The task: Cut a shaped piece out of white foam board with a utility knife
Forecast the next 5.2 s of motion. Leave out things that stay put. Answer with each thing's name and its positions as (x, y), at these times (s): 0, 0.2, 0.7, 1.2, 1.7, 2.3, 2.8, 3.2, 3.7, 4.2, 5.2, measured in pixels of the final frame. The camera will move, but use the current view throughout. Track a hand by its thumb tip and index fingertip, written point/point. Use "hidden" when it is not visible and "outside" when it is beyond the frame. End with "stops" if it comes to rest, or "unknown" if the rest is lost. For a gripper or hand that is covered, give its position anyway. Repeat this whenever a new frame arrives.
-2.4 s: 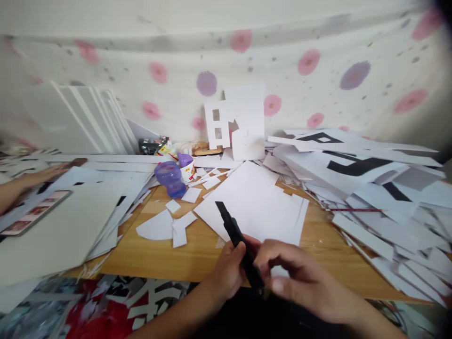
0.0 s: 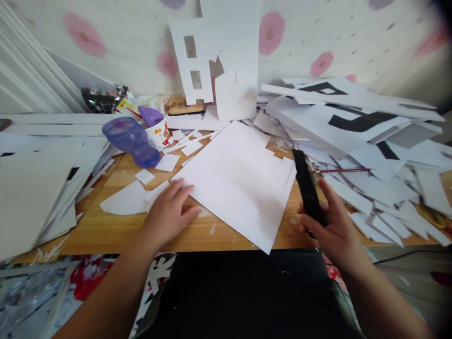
black utility knife: (308, 191) (304, 203) (293, 206) (337, 190) (354, 179) (384, 178) outside (402, 140) (331, 193) (328, 203) (352, 205)
large notched white foam board: (237, 181) (237, 181) (235, 185) (232, 175) (242, 172) (224, 156) (222, 164) (228, 181) (227, 181) (231, 189) (231, 189)
narrow white foam strip: hidden hidden hidden hidden hidden (349, 164) (451, 47) hidden hidden hidden hidden
left hand: (197, 205)/(192, 188) (188, 191)/(182, 173) (193, 171)/(187, 172) (171, 187)/(168, 184) (174, 192)/(171, 185) (167, 193)/(165, 186) (170, 193)/(166, 188) (185, 204)/(179, 200) (191, 215)/(184, 213) (183, 225)/(179, 218) (247, 241)/(260, 230)
right hand: (300, 218)/(315, 184) (293, 226)/(291, 209) (287, 227)/(284, 216) (310, 200)/(314, 202) (322, 192)/(314, 196) (339, 179)/(341, 186) (434, 66)/(429, 71) (366, 151)/(361, 150) (314, 203)/(311, 192) (322, 216)/(318, 206) (354, 214)/(338, 187)

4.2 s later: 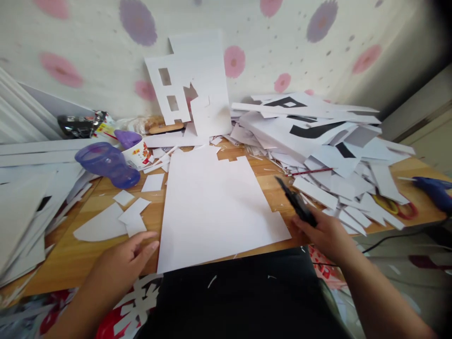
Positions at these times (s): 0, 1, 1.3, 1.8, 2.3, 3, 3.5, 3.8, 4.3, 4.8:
black utility knife: (298, 204) (306, 204) (282, 210) (274, 198) (276, 198) (278, 200) (292, 197) (296, 196) (316, 195) (365, 190)
left hand: (161, 244)/(158, 237) (227, 251)/(238, 238) (227, 250)/(238, 237) (227, 251)/(239, 238) (227, 251)/(239, 238) (227, 249)/(238, 238) (226, 248)/(237, 238) (224, 248)/(237, 238) (225, 249)/(237, 237) (228, 260)/(237, 241)
right hand: (293, 217)/(292, 207) (305, 212)/(296, 190) (282, 201)/(281, 204) (266, 185)/(276, 193) (265, 188)/(275, 194) (265, 191)/(275, 198) (279, 188)/(289, 195) (284, 187)/(294, 194) (304, 187)/(314, 193) (346, 198)/(352, 179)

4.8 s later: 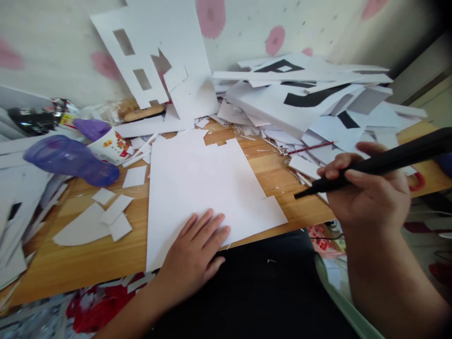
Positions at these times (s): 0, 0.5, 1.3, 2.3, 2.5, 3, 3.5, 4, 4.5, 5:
black utility knife: (374, 166) (295, 207) (299, 182) (263, 191) (262, 193) (260, 193) (256, 201) (262, 208) (275, 219) (295, 230)
large notched white foam board: (204, 193) (205, 196) (205, 202) (196, 200) stops
left hand: (219, 251)/(228, 232) (154, 227)/(155, 211) (161, 237)/(165, 223) (218, 221)/(220, 197) (218, 220)/(220, 197) unknown
right hand: (349, 177)/(358, 153) (283, 214)/(287, 213) (279, 180)/(281, 175) (245, 188)/(249, 183) (243, 192)/(247, 186) (242, 194)/(245, 187) (241, 202)/(238, 193) (247, 210)/(243, 201) (258, 220)/(254, 209) (276, 230)/(273, 219)

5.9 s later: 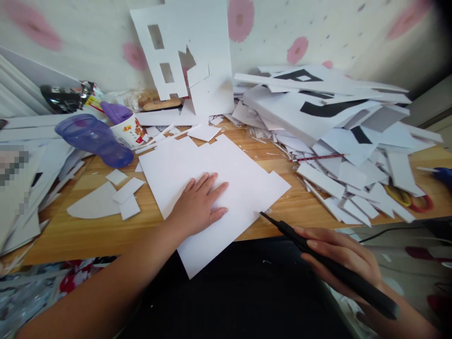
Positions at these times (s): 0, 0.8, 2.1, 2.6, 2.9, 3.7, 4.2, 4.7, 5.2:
black utility knife: (329, 263) (287, 243) (283, 199) (285, 204) (275, 167) (342, 181) (264, 152) (254, 162) (251, 163)
large notched white foam board: (204, 192) (214, 193) (207, 210) (201, 210) (197, 183) (189, 186) stops
right hand: (307, 252)/(307, 244) (291, 237)/(277, 233) (260, 184)/(262, 187) (259, 186)/(261, 189) (252, 156)/(255, 157) (296, 187)/(297, 182) (244, 150)/(242, 145) (234, 166)/(231, 157) (230, 168)/(228, 158)

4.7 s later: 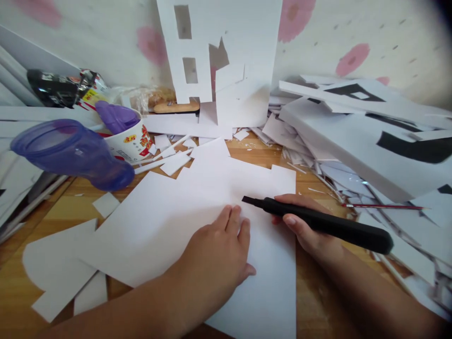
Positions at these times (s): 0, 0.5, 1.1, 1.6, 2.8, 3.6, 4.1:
black utility knife: (321, 222) (315, 223) (314, 229) (318, 238) (376, 271) (432, 315) outside
left hand: (250, 269)/(247, 221) (249, 264)/(246, 221) (251, 281)/(247, 220) (250, 282)/(246, 220) (248, 274)/(248, 218) (249, 273)/(247, 219) (248, 265)/(250, 230)
right hand: (280, 217)/(276, 200) (275, 219)/(271, 202) (273, 224)/(270, 210) (277, 232)/(272, 216) (324, 259)/(313, 238) (358, 286)/(357, 269) (397, 280)/(379, 261)

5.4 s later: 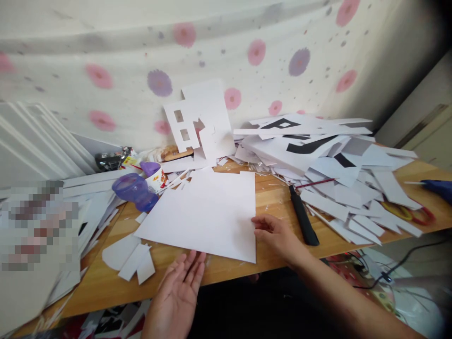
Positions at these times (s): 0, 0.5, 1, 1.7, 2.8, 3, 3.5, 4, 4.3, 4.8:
large notched white foam board: (206, 211) (209, 212) (209, 212) (206, 207) (214, 168) (204, 168) (195, 164) (196, 161) (199, 162) (196, 157)
small rectangular white foam piece: hidden hidden hidden hidden (282, 190) (263, 185) (244, 186) (242, 188) (241, 189) (238, 188)
left hand: (185, 262)/(185, 255) (191, 263)/(194, 249) (187, 261)/(187, 248) (198, 240)/(200, 239) unknown
right hand: (255, 231)/(253, 222) (255, 232)/(253, 222) (255, 219)/(256, 214) (251, 214)/(256, 205) (254, 203)/(256, 183) (235, 198)/(238, 179) (239, 189)/(240, 180) unknown

